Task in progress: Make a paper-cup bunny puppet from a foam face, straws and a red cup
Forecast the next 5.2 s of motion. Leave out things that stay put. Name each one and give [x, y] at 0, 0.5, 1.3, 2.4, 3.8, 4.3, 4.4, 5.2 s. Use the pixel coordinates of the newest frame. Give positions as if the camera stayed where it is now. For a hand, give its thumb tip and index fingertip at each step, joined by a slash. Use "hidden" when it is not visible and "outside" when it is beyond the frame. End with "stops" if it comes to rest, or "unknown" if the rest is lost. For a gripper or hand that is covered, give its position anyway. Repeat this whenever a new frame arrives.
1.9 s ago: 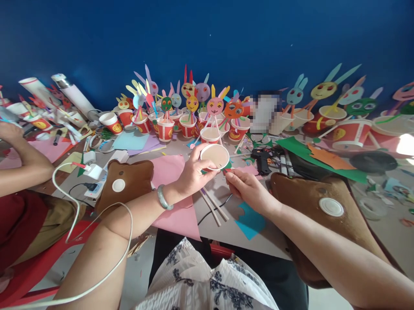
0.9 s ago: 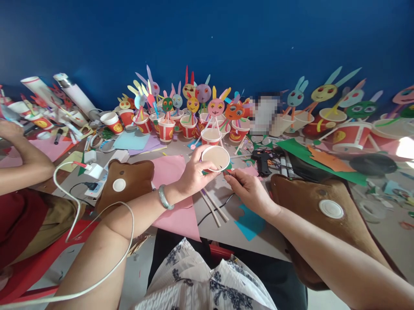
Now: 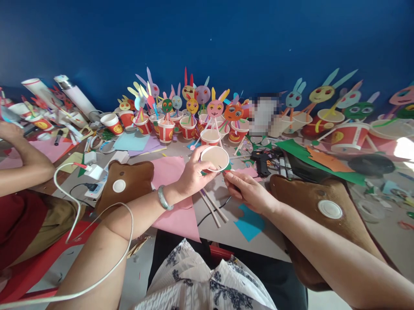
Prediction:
black craft knife: [233, 183] [231, 176] [231, 181] [231, 179] [231, 175] [230, 175] [231, 175] [235, 171]
left hand: [219, 171]/[215, 171] [218, 171]/[215, 171] [217, 171]/[215, 171] [219, 171]/[212, 170] [219, 171]/[212, 171] [218, 171]/[212, 170] [218, 171]/[212, 170] [214, 166]/[210, 160]
right hand: [225, 173]/[229, 186] [223, 175]/[230, 185] [224, 174]/[230, 185] [226, 174]/[229, 186] [225, 175]/[230, 185] [225, 175]/[230, 185] [225, 175]/[230, 184] [234, 171]/[235, 178]

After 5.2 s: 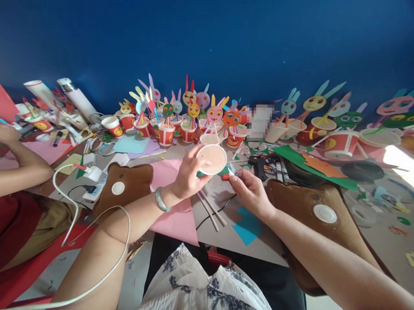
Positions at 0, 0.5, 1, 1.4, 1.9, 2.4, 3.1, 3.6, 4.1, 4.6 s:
red paper cup: [211, 161] [209, 161] [212, 167] stops
black craft knife: [234, 175] [231, 180] [228, 179] [228, 178] [227, 182] [233, 181] [241, 172] [242, 170] [242, 171] [239, 172]
left hand: [213, 170]/[210, 164] [216, 168]/[213, 165] [219, 170]/[213, 170] [220, 171]/[214, 173] [216, 176]/[213, 175] [218, 170]/[215, 169] [217, 166]/[216, 163] [216, 168]/[216, 164] [217, 168]/[215, 166] [217, 168]/[212, 168]
right hand: [232, 175]/[233, 182] [226, 183]/[230, 187] [223, 179]/[230, 189] [223, 179]/[229, 188] [222, 182]/[226, 189] [224, 181]/[230, 187] [240, 167]/[241, 184] [242, 163]/[243, 179] [242, 163]/[241, 179] [238, 167]/[241, 184]

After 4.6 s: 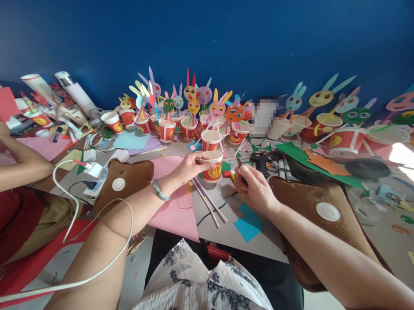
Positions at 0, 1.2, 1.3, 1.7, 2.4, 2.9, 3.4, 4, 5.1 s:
red paper cup: [212, 165] [213, 169] [213, 170] [214, 172] stops
black craft knife: [241, 170] [229, 178] stops
right hand: [240, 164]/[243, 182] [225, 179]/[226, 184] [224, 179]/[226, 185] [225, 179]/[226, 184] [225, 179]/[226, 183] [224, 179]/[225, 183] [225, 179]/[224, 182] [225, 180]/[229, 186] [226, 180]/[231, 187]

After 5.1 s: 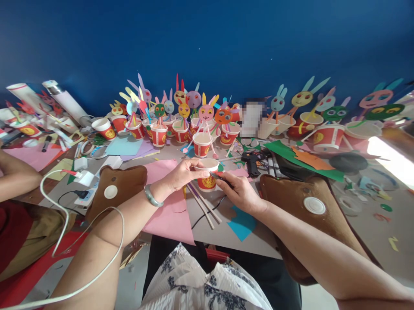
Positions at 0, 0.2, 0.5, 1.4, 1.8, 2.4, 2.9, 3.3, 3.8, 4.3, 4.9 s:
left hand: [211, 173]/[206, 174] [212, 174]/[206, 174] [212, 173]/[205, 174] [212, 173]/[206, 175] [214, 173]/[207, 175] [210, 173]/[206, 173] [212, 175]/[208, 174] [213, 176]/[208, 176] [213, 177]/[209, 178] [212, 177]/[210, 177] [214, 177]/[214, 177]

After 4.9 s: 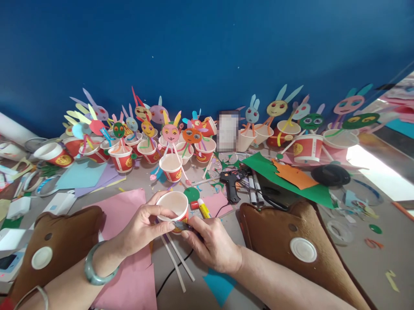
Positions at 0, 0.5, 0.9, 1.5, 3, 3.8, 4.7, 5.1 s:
red paper cup: [173, 209] [173, 212] [172, 211] [164, 223] [165, 216] [163, 217] [173, 221] [175, 220]
black craft knife: [186, 226] [186, 228] [185, 227] [185, 223] [182, 226] [201, 215] [201, 211] [200, 210]
left hand: [176, 222]/[178, 219] [176, 223]/[178, 217] [175, 222]/[175, 217] [166, 221]/[168, 217] [168, 226]/[166, 217] [157, 214]/[165, 189] [168, 237]/[175, 196] [169, 228]/[177, 193]
right hand: [185, 231]/[183, 230] [184, 232]/[182, 231] [183, 233]/[185, 233] [181, 229]/[185, 227] [179, 233]/[189, 239] [186, 220]/[198, 216] [189, 218]/[191, 198] [189, 215]/[192, 199]

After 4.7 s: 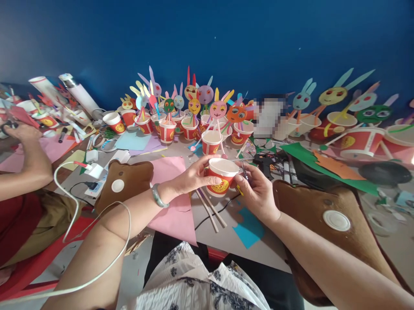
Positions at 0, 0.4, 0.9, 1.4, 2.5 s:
left hand: [222, 182]/[225, 157] [219, 179]/[224, 158] [220, 170]/[222, 161] [226, 190]/[224, 163] [222, 180]/[220, 158]
right hand: [236, 175]/[235, 164] [235, 174]/[234, 167] [232, 177]/[234, 177] [233, 177]/[236, 181] [240, 175]/[237, 173]

